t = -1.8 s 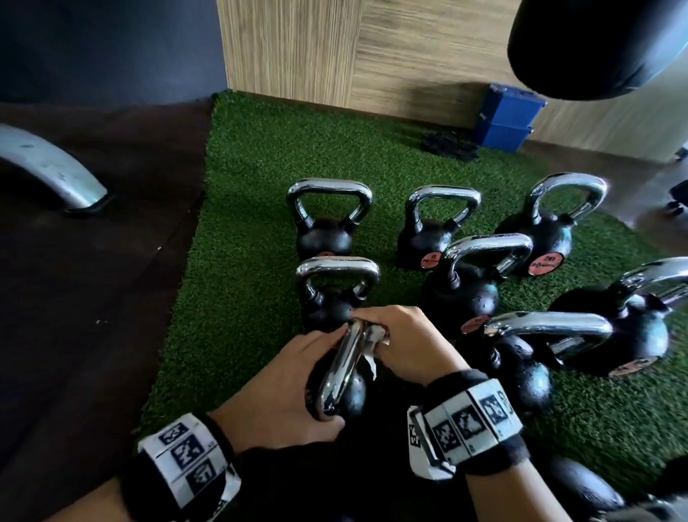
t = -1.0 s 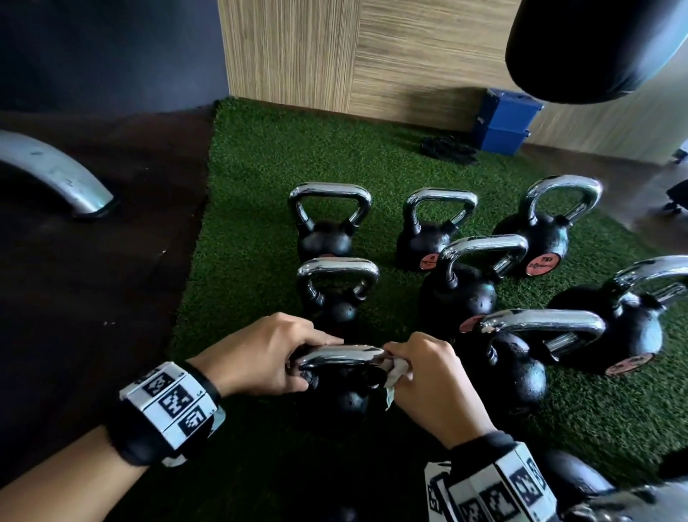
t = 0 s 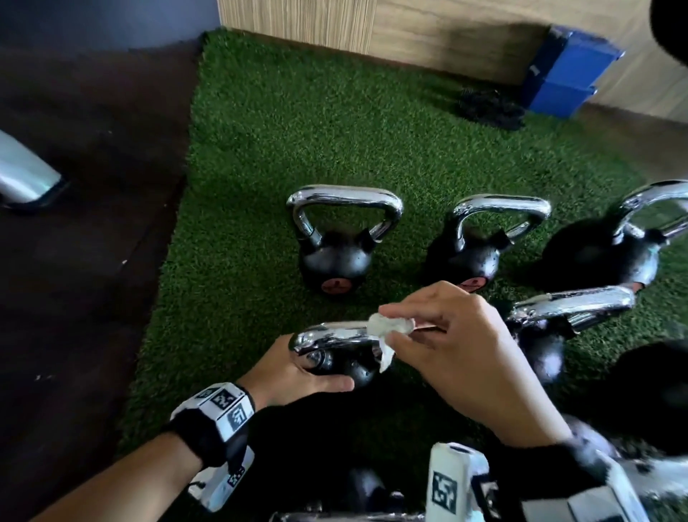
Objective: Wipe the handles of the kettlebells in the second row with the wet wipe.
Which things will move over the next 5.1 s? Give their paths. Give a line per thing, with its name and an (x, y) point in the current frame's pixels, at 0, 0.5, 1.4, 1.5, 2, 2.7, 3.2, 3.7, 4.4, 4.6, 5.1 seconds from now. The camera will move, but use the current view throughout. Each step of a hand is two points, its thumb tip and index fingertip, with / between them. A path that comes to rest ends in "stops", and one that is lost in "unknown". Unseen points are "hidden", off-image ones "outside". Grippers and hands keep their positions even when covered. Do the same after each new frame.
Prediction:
white wet wipe: (387, 332) (380, 336) (417, 340) (416, 342) (399, 362) (363, 313) (362, 327) (307, 334) (300, 374) (301, 370) (333, 313)
black kettlebell with chrome handle: (344, 355) (343, 357) (347, 357) (346, 358) (347, 359) (350, 350) (357, 362) (351, 363) (349, 362) (350, 361) (346, 345)
left hand: (353, 381)/(354, 334) (348, 381)/(344, 335) (345, 381)/(343, 334) (345, 381)/(343, 333) (352, 382)/(348, 328) (351, 303)/(366, 288) (364, 339)/(370, 328) (304, 350)/(309, 322) (303, 376)/(303, 361) (305, 362)/(306, 355) (334, 304)/(337, 303)
right hand: (386, 336)/(378, 316) (383, 334)/(372, 323) (406, 336)/(403, 333) (404, 338)/(404, 334) (398, 367)/(400, 355) (365, 315)/(390, 298) (386, 388)/(386, 348) (371, 372)/(381, 354) (369, 370)/(379, 349) (374, 376)/(388, 364) (370, 380)/(366, 378)

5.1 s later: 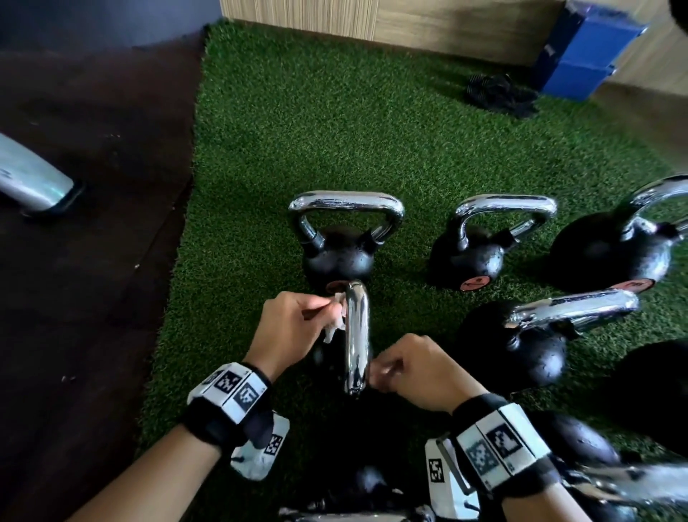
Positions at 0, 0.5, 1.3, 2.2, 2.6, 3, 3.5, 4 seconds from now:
white wet wipe: (335, 315) (341, 296) (345, 349) (330, 384) (334, 304) (363, 288) (368, 319) (357, 283)
left hand: (336, 307)/(339, 306) (336, 297)/(340, 277) (345, 349)/(349, 336) (334, 385)/(343, 370) (324, 307)/(325, 304) (325, 344)/(333, 289) (362, 380)/(350, 293) (353, 387)/(342, 300)
right hand: (371, 381)/(367, 379) (349, 357)/(352, 351) (341, 354)/(346, 336) (344, 359)/(348, 335) (342, 317)/(338, 282) (363, 300)/(361, 282) (354, 319)/(360, 307) (352, 293)/(352, 274)

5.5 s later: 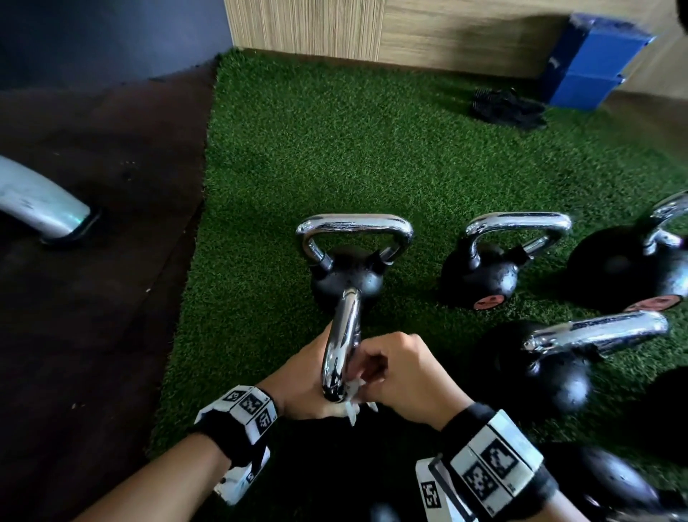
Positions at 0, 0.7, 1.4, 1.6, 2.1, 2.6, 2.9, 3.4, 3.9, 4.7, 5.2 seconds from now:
white wet wipe: (355, 400) (357, 409) (337, 366) (345, 340) (351, 325) (379, 341) (382, 329) (409, 376) (452, 289) (394, 203) (384, 206)
black kettlebell with chrome handle: (343, 353) (349, 365) (352, 369) (353, 370) (354, 368) (354, 373) (351, 372) (356, 377) (360, 369) stops
left hand: (362, 396)/(356, 341) (367, 410)/(368, 324) (362, 419)/(372, 326) (360, 420)/(361, 332) (360, 419)/(365, 320) (367, 447)/(360, 327) (364, 419)/(343, 323) (331, 390)/(321, 386) (343, 294)/(321, 264) (348, 281)/(333, 251) (346, 282)/(333, 251)
right hand: (354, 400)/(352, 382) (368, 394)/(349, 392) (351, 379)/(341, 359) (359, 358)/(362, 343) (364, 333)/(368, 333) (381, 348)/(374, 334) (380, 332)/(346, 302) (403, 374)/(390, 332) (448, 294)/(428, 283) (386, 212)/(377, 186) (383, 211)/(372, 190)

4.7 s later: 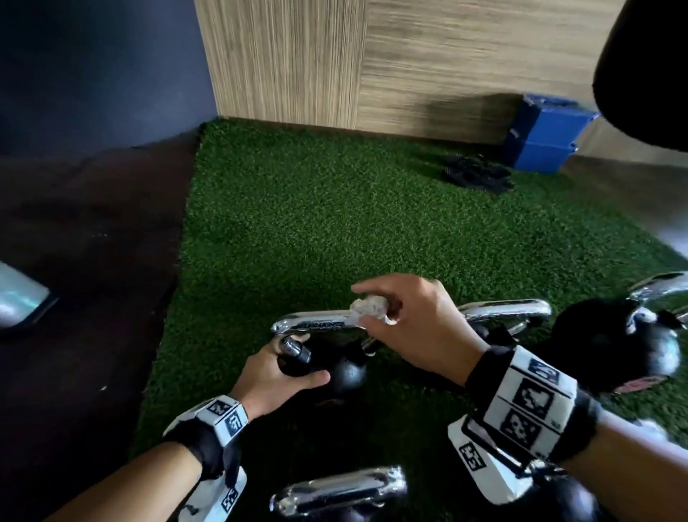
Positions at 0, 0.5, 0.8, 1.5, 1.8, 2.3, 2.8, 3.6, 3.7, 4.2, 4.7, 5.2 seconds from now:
white wet wipe: (371, 309) (361, 309) (347, 315) (397, 319) (397, 331) (389, 346) (356, 310) (350, 310) (335, 307) (286, 315) (268, 333) (277, 347)
left hand: (326, 377)/(310, 340) (324, 378)/(311, 339) (324, 377)/(307, 339) (327, 377)/(307, 338) (327, 379)/(307, 339) (317, 386)/(307, 342) (329, 284)/(343, 285) (358, 313)/(359, 314) (343, 309)/(340, 315) (290, 316)/(287, 303) (261, 338)/(263, 324) (284, 356)/(284, 348)
right hand: (363, 318)/(353, 291) (360, 314)/(348, 292) (342, 316)/(332, 298) (393, 322)/(386, 320) (391, 335)/(393, 336) (384, 369)/(392, 357) (357, 330)/(370, 292) (359, 373)/(362, 344) (353, 369)/(360, 342) (349, 369)/(361, 352) (349, 369)/(362, 350) (349, 370)/(359, 344)

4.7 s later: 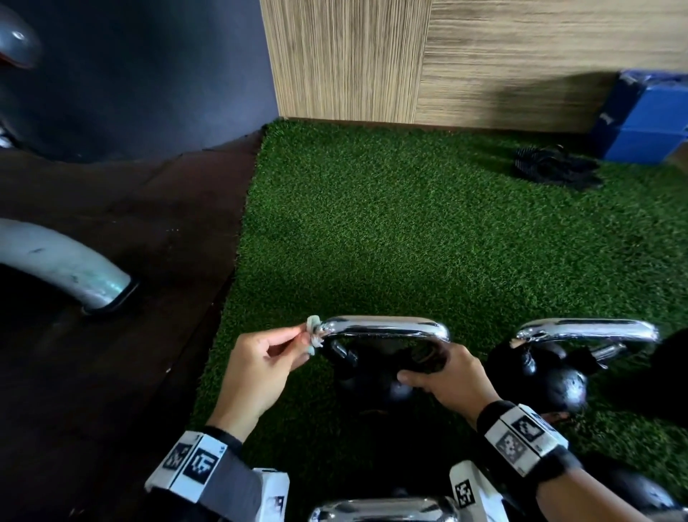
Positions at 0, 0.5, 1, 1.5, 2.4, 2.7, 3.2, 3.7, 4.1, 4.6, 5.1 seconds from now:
white wet wipe: (314, 334) (323, 349) (360, 316) (368, 314) (378, 327) (369, 353) (361, 401) (354, 356) (374, 312) (424, 293) (401, 319)
left hand: (307, 338)/(309, 324) (329, 359)/(329, 350) (365, 305)/(360, 313) (372, 315)/(367, 309) (376, 325)/(374, 319) (368, 351)/(369, 347) (373, 406)/(369, 395) (349, 357)/(353, 347) (358, 314)/(357, 304) (351, 363)/(362, 321) (400, 415)/(381, 328)
right hand: (397, 379)/(412, 359) (397, 380)/(408, 353) (421, 404)/(412, 412) (378, 377)/(384, 341) (383, 377)/(389, 341) (380, 377)/(386, 340) (380, 378)/(387, 341) (408, 326)/(405, 312) (366, 331)/(368, 291) (415, 297)/(420, 293) (392, 323)/(394, 330)

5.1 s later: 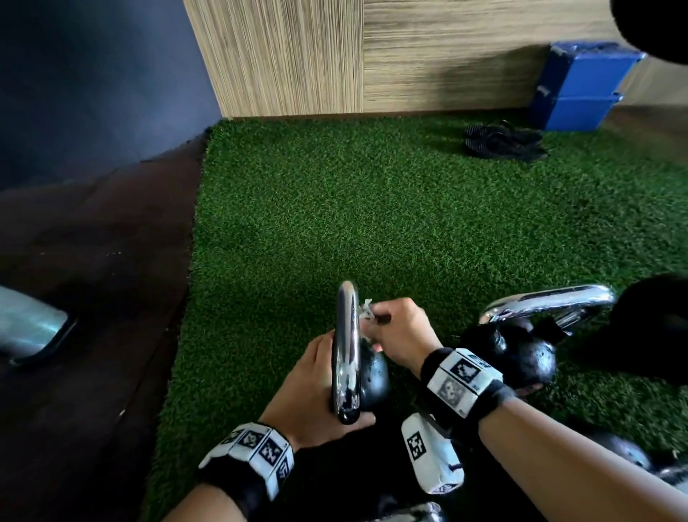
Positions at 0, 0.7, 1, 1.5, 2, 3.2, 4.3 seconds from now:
white wet wipe: (368, 316) (361, 280) (350, 305) (333, 339) (337, 378) hidden (362, 318)
black kettlebell with chrome handle: (353, 364) (347, 355) (341, 343) (338, 343) (331, 339) (342, 362) (347, 362)
left hand: (377, 419)/(347, 329) (367, 415)/(346, 329) (362, 404)/(359, 333) (356, 400)/(360, 333) (352, 401)/(348, 370) (349, 430)/(339, 335) (354, 427)/(339, 330)
right hand: (358, 322)/(362, 329) (362, 286)/(355, 284) (344, 309)/(344, 304) (327, 340)/(336, 331) (327, 384)/(340, 371) (343, 396)/(325, 392) (347, 333)/(368, 319)

